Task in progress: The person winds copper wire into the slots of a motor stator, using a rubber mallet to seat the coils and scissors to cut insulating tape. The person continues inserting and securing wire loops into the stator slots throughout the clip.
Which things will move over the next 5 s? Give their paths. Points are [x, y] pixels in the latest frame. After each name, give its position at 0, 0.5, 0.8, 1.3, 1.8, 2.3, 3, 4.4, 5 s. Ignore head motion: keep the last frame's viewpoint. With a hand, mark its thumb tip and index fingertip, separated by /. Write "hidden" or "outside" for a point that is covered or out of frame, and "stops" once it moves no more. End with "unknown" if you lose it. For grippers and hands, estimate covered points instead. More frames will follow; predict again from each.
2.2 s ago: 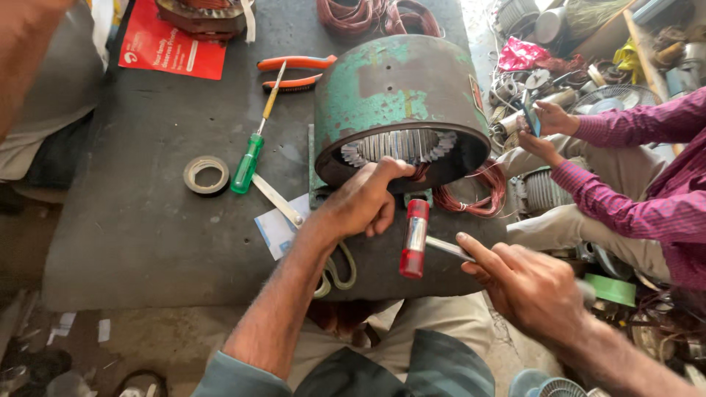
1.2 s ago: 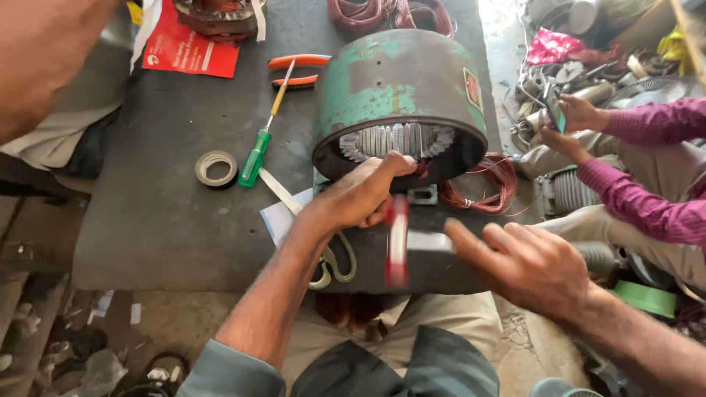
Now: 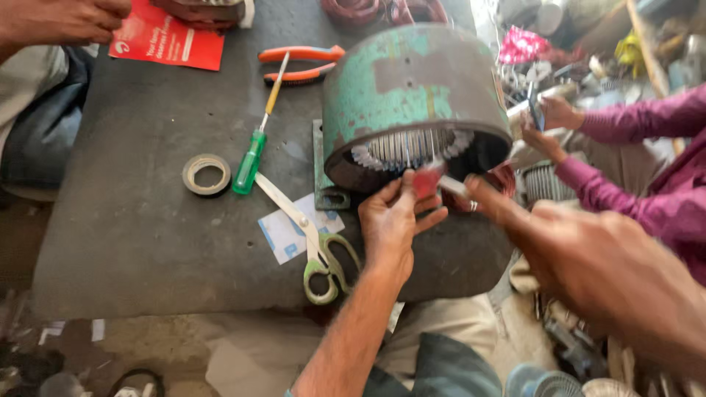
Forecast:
red-headed mallet with grey grip: [463, 191] [450, 205] [483, 232] [490, 267] [501, 237] [482, 226] [479, 243] [493, 298] [542, 199]
green motor stator housing: [416, 110] [416, 110] [416, 110] [416, 110] [399, 128] [394, 125] [390, 128] [377, 92] [377, 92]
left hand: [411, 179]/[425, 181] [412, 184]/[423, 189] [360, 187]/[363, 187] [364, 95]/[372, 94] [362, 94]/[366, 95] [364, 82]/[367, 86] [370, 75]/[370, 83] [408, 166]/[404, 151] [323, 112]/[321, 102]
right hand: [513, 253]/[470, 178] [506, 258]/[467, 188] [521, 273]/[470, 228] [524, 285]/[475, 248] [519, 269]/[467, 206] [495, 253]/[446, 199] [495, 262]/[447, 210] [478, 289]/[478, 282] [519, 199]/[496, 184]

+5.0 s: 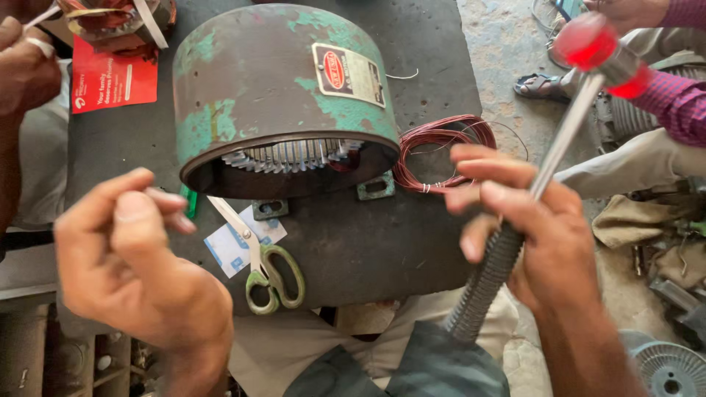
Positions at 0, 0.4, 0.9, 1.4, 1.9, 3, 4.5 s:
red-headed mallet with grey grip: [537, 190] outside [391, 115] [382, 195] [375, 227] [325, 186] [358, 40]
green motor stator housing: [287, 105] [287, 105] [273, 110] [227, 81] [230, 80] [253, 88] [264, 97]
left hand: [136, 203]/[143, 186] [210, 81]/[191, 46] outside outside [259, 155]/[92, 46] [126, 52]/[200, 54] [155, 135]/[211, 118]
right hand: [499, 196]/[472, 175] [421, 55]/[372, 17] [380, 172]/[351, 126] [373, 217]/[352, 203] [390, 247]/[382, 203] [353, 214]/[350, 171] [402, 66]/[396, 24]

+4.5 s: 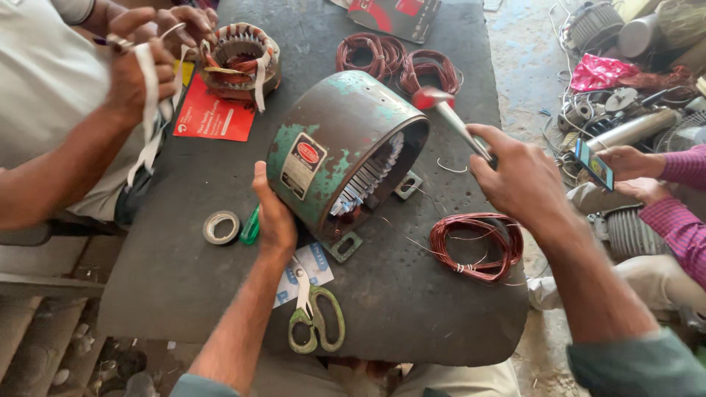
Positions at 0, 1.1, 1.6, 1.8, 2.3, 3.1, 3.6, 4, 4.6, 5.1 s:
red-headed mallet with grey grip: [478, 149] [485, 164] stops
green motor stator housing: [347, 158] [364, 140] [388, 139] [386, 143] [385, 149] [388, 145] [380, 151] stops
coil of copper wire: [477, 246] [477, 246] [477, 246] [477, 246] [477, 246] [477, 246] [491, 248] [481, 252] [388, 243] [384, 253]
left hand: [257, 169]/[299, 165] [334, 146]/[286, 111] [320, 102]/[329, 74] [320, 100]/[323, 76] [316, 66]/[354, 111] [317, 94]/[343, 116] [253, 128]/[272, 118] [439, 302]/[433, 257] [338, 243]/[361, 258] [356, 252]/[369, 257]
right hand: [474, 162]/[473, 130] [402, 46]/[361, 77] [473, 81]/[430, 79] [493, 156]/[488, 143] [374, 199]/[377, 197] [374, 197]/[374, 201] [484, 288]/[489, 265] [495, 285]/[485, 261] [408, 258]/[405, 210] [375, 276]/[358, 239]

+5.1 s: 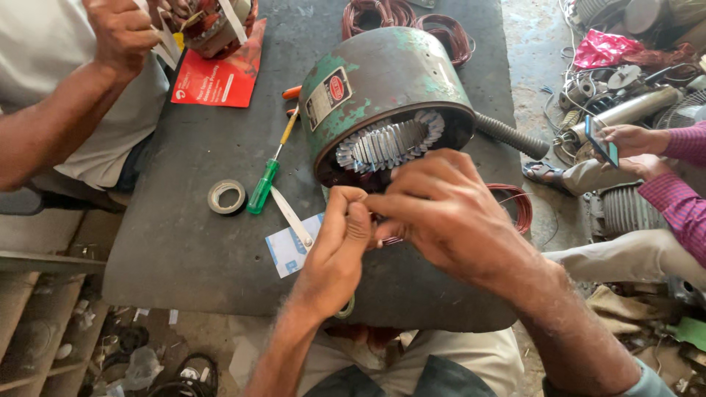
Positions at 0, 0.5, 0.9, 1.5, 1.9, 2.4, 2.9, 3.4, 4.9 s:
coil of copper wire: [386, 218] [387, 219] [397, 228] [406, 224] [410, 226] [408, 219] [412, 205] [409, 196] [421, 192]
left hand: [362, 209]/[374, 216] [354, 189]/[382, 198] [364, 188]/[386, 216] [366, 179]/[368, 218] [371, 186]/[380, 234] [405, 178]/[391, 214] [368, 170]/[370, 206] [408, 178]/[406, 157] [409, 178]/[417, 175]
right hand: [383, 230]/[367, 193] [407, 209]/[412, 187] [410, 212]/[404, 190] [407, 200]/[414, 188] [414, 206]/[408, 186] [412, 207]/[416, 190] [381, 259]/[398, 222] [386, 256]/[402, 239] [386, 207]/[415, 162]

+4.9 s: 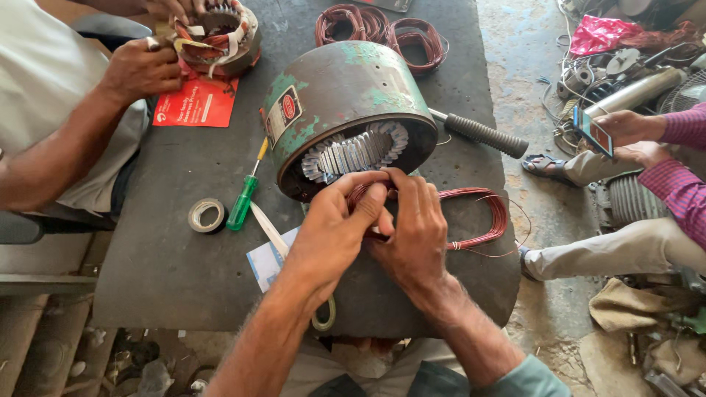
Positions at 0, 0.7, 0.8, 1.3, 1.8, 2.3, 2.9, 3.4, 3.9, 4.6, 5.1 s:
coil of copper wire: [373, 207] [373, 211] [371, 213] [376, 216] [380, 211] [374, 219] [374, 219] [372, 222] [357, 225] [375, 182] [370, 182]
left hand: [380, 187]/[391, 182] [371, 256]/[367, 215] [370, 253]/[349, 221] [361, 253]/[337, 221] [366, 243]/[339, 222] [363, 256]/[339, 235] [355, 252]/[334, 229] [358, 259]/[335, 235] [349, 264]/[326, 240] [267, 51]/[262, 56] [358, 23]/[355, 62]
right hand: [366, 216]/[387, 170] [363, 222]/[387, 177] [364, 226]/[386, 194] [375, 249]/[395, 231] [381, 241]/[397, 225] [376, 254]/[380, 235] [372, 244]/[392, 232] [379, 247]/[383, 232] [363, 247]/[367, 236] [356, 202]/[365, 196] [353, 195]/[360, 189]

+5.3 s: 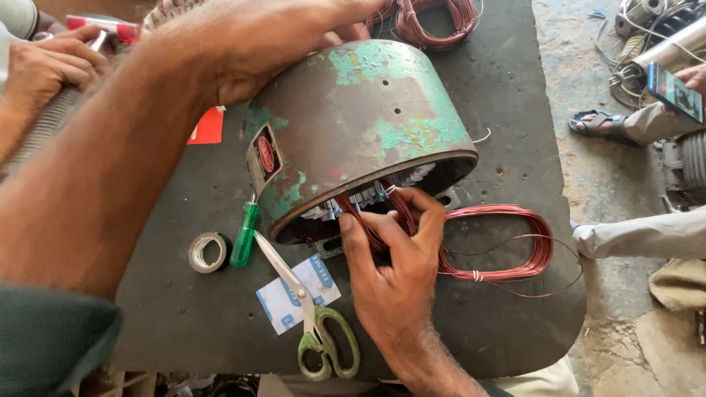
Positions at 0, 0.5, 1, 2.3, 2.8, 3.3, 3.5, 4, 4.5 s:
coil of copper wire: [375, 214] [371, 214] [386, 235] [366, 272] [368, 275] [366, 285] [366, 280] [367, 265] [366, 269]
left hand: [369, 5]/[363, 45] [290, 145]/[309, 146] [232, 131]/[225, 110] [356, 321]/[316, 294] [355, 335]/[320, 295] [347, 330]/[317, 303] [347, 323]/[319, 303] [355, 299]/[350, 281] [354, 297]/[337, 289]
right hand: [346, 226]/[356, 217] [330, 213]/[345, 212] [384, 271]/[392, 252] [348, 303]/[364, 291] [344, 309]/[370, 297] [378, 315]/[393, 298] [382, 311]/[383, 292] [385, 298]/[373, 284] [380, 300]/[397, 288]

